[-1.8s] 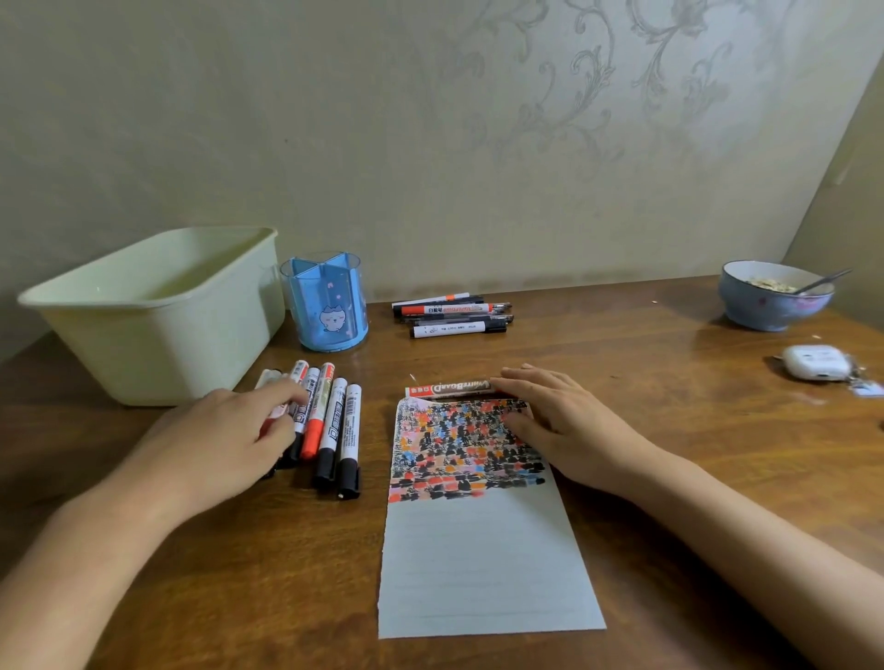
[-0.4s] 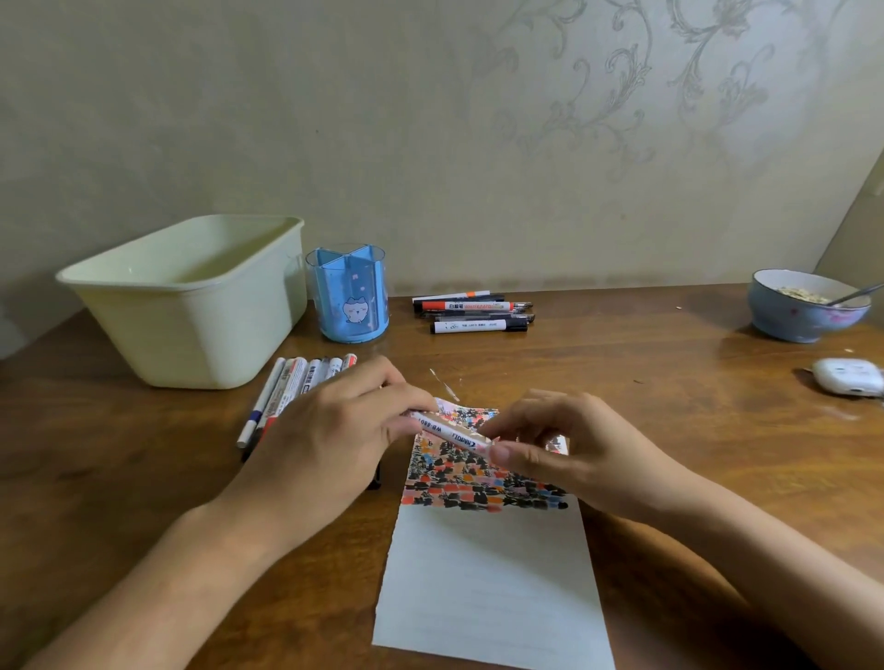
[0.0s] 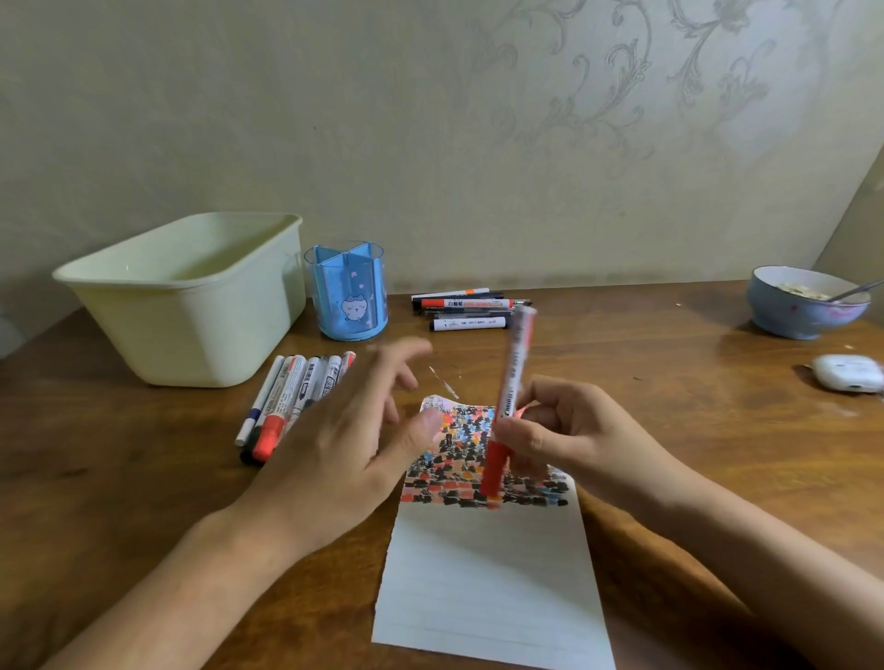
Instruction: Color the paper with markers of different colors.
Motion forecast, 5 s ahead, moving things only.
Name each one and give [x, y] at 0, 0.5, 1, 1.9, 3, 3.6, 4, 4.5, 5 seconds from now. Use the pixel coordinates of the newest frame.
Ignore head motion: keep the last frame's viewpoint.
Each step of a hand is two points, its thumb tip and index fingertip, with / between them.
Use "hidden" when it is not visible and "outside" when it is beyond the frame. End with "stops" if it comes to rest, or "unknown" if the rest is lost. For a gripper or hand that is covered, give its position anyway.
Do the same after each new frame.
red whiteboard marker: [508, 401] [509, 427] [570, 415] [561, 401] [550, 417] stops
red marker cap: [493, 472] [438, 442] [403, 427] [389, 431] stops
partly colored sheet of paper: [488, 511] [488, 511] [488, 511] [488, 496] stops
left hand: [448, 412]/[440, 342] [475, 455]/[478, 424] [428, 407]/[422, 451] [466, 530]/[446, 427] stops
right hand: [496, 431]/[497, 429] [494, 394]/[470, 432] [544, 392]/[509, 416] [517, 434]/[513, 423] [504, 453]/[505, 451] [503, 450]/[506, 451] [500, 455]/[504, 454] [502, 452]/[503, 453] [501, 447]/[511, 452]

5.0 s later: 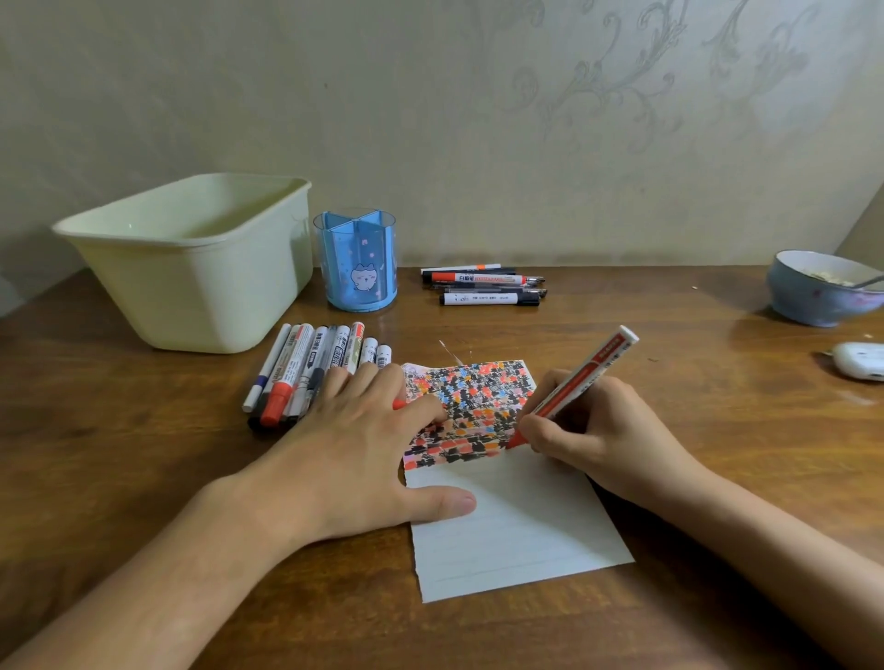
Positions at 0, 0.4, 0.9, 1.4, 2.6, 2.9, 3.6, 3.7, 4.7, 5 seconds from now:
red whiteboard marker: [569, 391] [564, 398] [574, 379] [543, 371] [498, 388] [488, 371] [298, 205] [266, 188] hidden hidden
red marker cap: [399, 403] [401, 404] [399, 390] [413, 384] [428, 378] [417, 361] [235, 190] [200, 180] hidden hidden
left hand: [480, 497]/[457, 404] [482, 496]/[460, 402] [473, 443]/[469, 363] [439, 393]/[436, 364] [442, 388]/[447, 374] [433, 370]/[435, 359] [297, 334]/[303, 323] [304, 345]/[311, 335] [393, 383]/[396, 342] [445, 455]/[432, 378]
right hand: [516, 421]/[526, 427] [513, 430]/[519, 429] [534, 387]/[531, 390] [553, 350]/[535, 364] [524, 397]/[504, 374] [518, 374]/[493, 364] [339, 218]/[330, 218] [304, 195]/[298, 194] [473, 258]/[464, 258] [529, 323]/[523, 296]

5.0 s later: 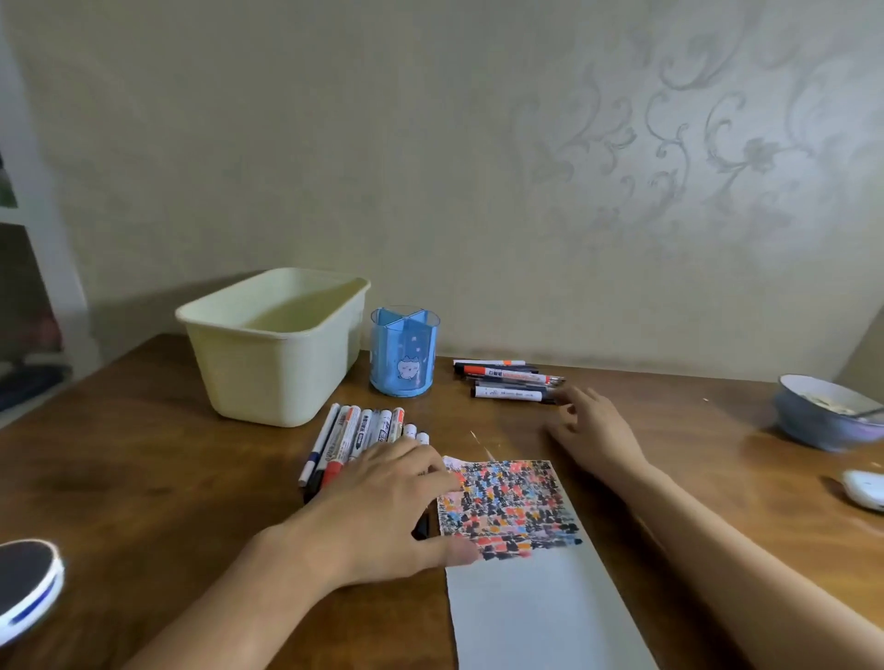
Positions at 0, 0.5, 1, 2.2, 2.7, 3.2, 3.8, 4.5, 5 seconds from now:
white marker with black ends: [514, 394] [514, 394] [526, 406] [585, 518] [623, 484] [609, 494] [592, 499] stops
black marker cap: [551, 398] hidden hidden [488, 518] [411, 446] [436, 487] stops
left hand: [485, 548]/[470, 472] [490, 599]/[477, 478] [492, 597]/[475, 480] [518, 523]/[510, 532] [447, 446]/[453, 460] [504, 615]/[498, 500] [507, 611]/[497, 495] stops
right hand: [553, 422]/[548, 397] [543, 411]/[540, 378] [540, 408]/[539, 404] [554, 495]/[523, 518] [589, 465]/[559, 477] [551, 507]/[556, 510] [542, 516]/[549, 518] stops

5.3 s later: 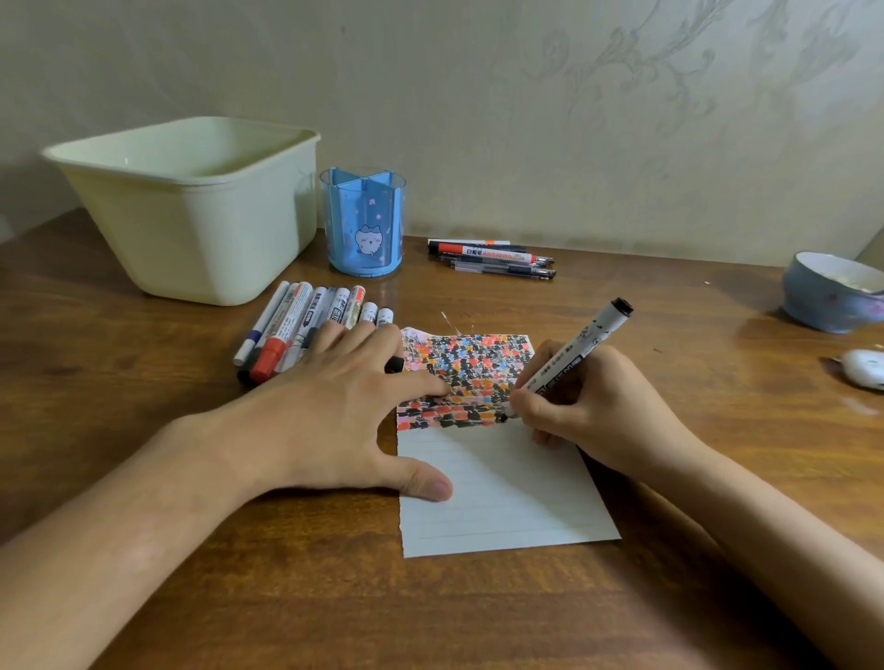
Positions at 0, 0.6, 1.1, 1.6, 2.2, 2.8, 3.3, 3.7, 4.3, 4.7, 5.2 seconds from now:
white marker with black ends: [566, 359] [568, 358] [564, 368] [570, 360] [569, 360] [587, 338] [554, 344] [537, 345] [495, 362] [498, 363] [492, 382]
black marker cap: [394, 365] [394, 365] [395, 365] [395, 365] [394, 365] [398, 367] [412, 346] [416, 361] [417, 351] [419, 350] [412, 385]
left hand: [459, 485]/[460, 373] [458, 488]/[459, 373] [458, 486]/[457, 374] [457, 489]/[458, 375] [458, 488]/[457, 376] [459, 490]/[458, 369] [421, 351]/[457, 302] [432, 372]/[447, 347] [443, 363]/[448, 338] [443, 361]/[439, 357] [471, 406]/[448, 385]
right hand: [509, 399]/[521, 399] [508, 398]/[520, 401] [506, 401]/[517, 401] [510, 399]/[523, 403] [509, 398]/[523, 404] [528, 363]/[541, 359] [545, 347]/[536, 350] [552, 331]/[524, 337] [521, 384]/[502, 360] [513, 380]/[503, 370] [509, 382]/[501, 383]

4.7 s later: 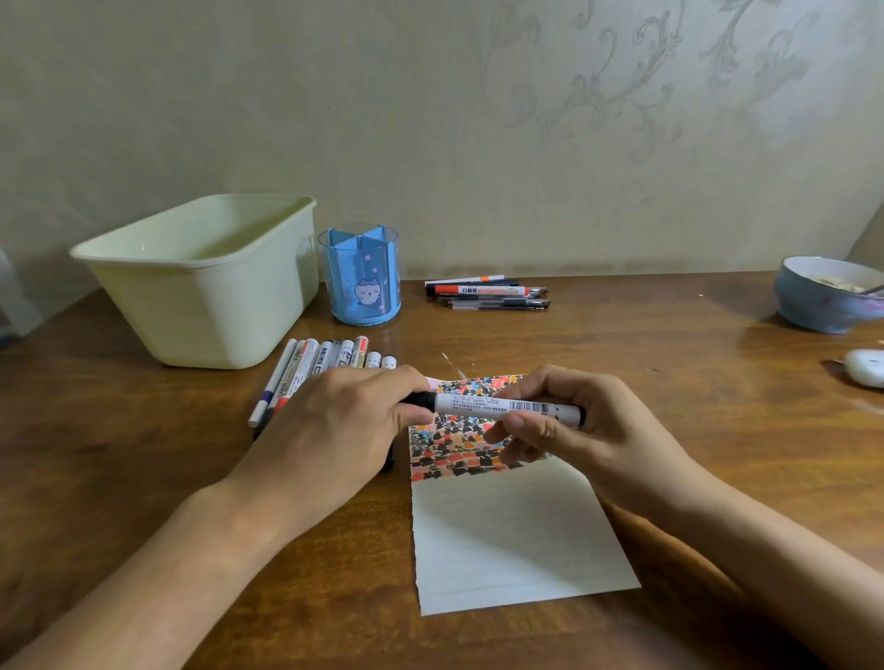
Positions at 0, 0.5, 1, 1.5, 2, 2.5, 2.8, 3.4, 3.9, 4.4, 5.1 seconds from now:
white marker with black ends: [493, 407] [488, 427] [352, 351] [329, 369] [336, 372] [337, 361] stops
black marker cap: [418, 401] [415, 435] hidden hidden hidden hidden hidden hidden hidden hidden hidden
thin black pen refill: hidden hidden hidden hidden hidden hidden hidden hidden [496, 329] [592, 328] [588, 398]
left hand: [440, 411]/[439, 404] [472, 451]/[450, 430] [359, 358]/[373, 363] [348, 368]/[356, 361] [365, 382]/[359, 350] [462, 487]/[455, 401] [457, 530]/[453, 412] [452, 530]/[452, 409] [454, 529]/[452, 411] stops
right hand: [510, 421]/[501, 411] [506, 424]/[500, 424] [528, 400]/[515, 381] [523, 420]/[510, 391] [530, 412]/[517, 390] [552, 382]/[540, 360] [546, 359]/[542, 330] [532, 318]/[525, 294] [522, 320]/[514, 316] [564, 357]/[569, 361] [542, 439]/[534, 449]

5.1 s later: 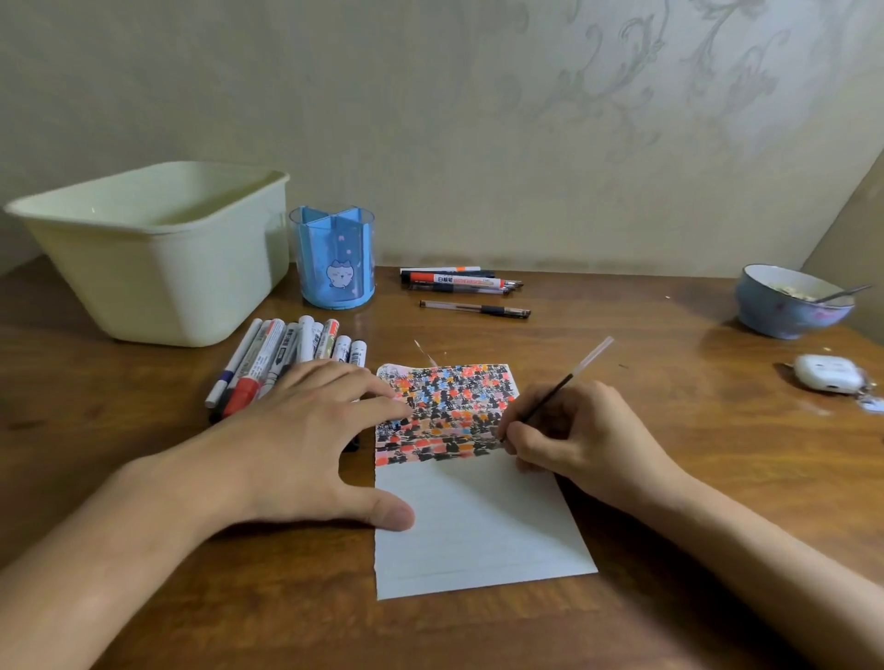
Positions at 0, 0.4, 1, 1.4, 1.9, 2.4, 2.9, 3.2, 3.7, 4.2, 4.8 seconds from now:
thin black pen refill: [557, 388] [553, 393] [555, 393] [558, 396] [558, 391] [560, 393] [558, 399] [558, 398] [573, 382] [497, 408] [371, 347]
left hand: [423, 516]/[424, 399] [421, 517]/[425, 401] [421, 517]/[424, 401] [422, 515]/[423, 402] [420, 519]/[422, 403] [422, 518]/[422, 403] [422, 515]/[424, 402] [421, 517]/[423, 401] [422, 518]/[427, 391] [435, 432]/[459, 340] [372, 325]/[371, 322]
right hand: [510, 428]/[502, 437] [505, 434]/[498, 443] [506, 433]/[497, 442] [508, 432]/[497, 442] [510, 431]/[501, 440] [510, 432]/[498, 442] [508, 436]/[494, 446] [510, 437]/[498, 450] [522, 412]/[515, 416] [484, 436]/[516, 479] [497, 413]/[490, 459]

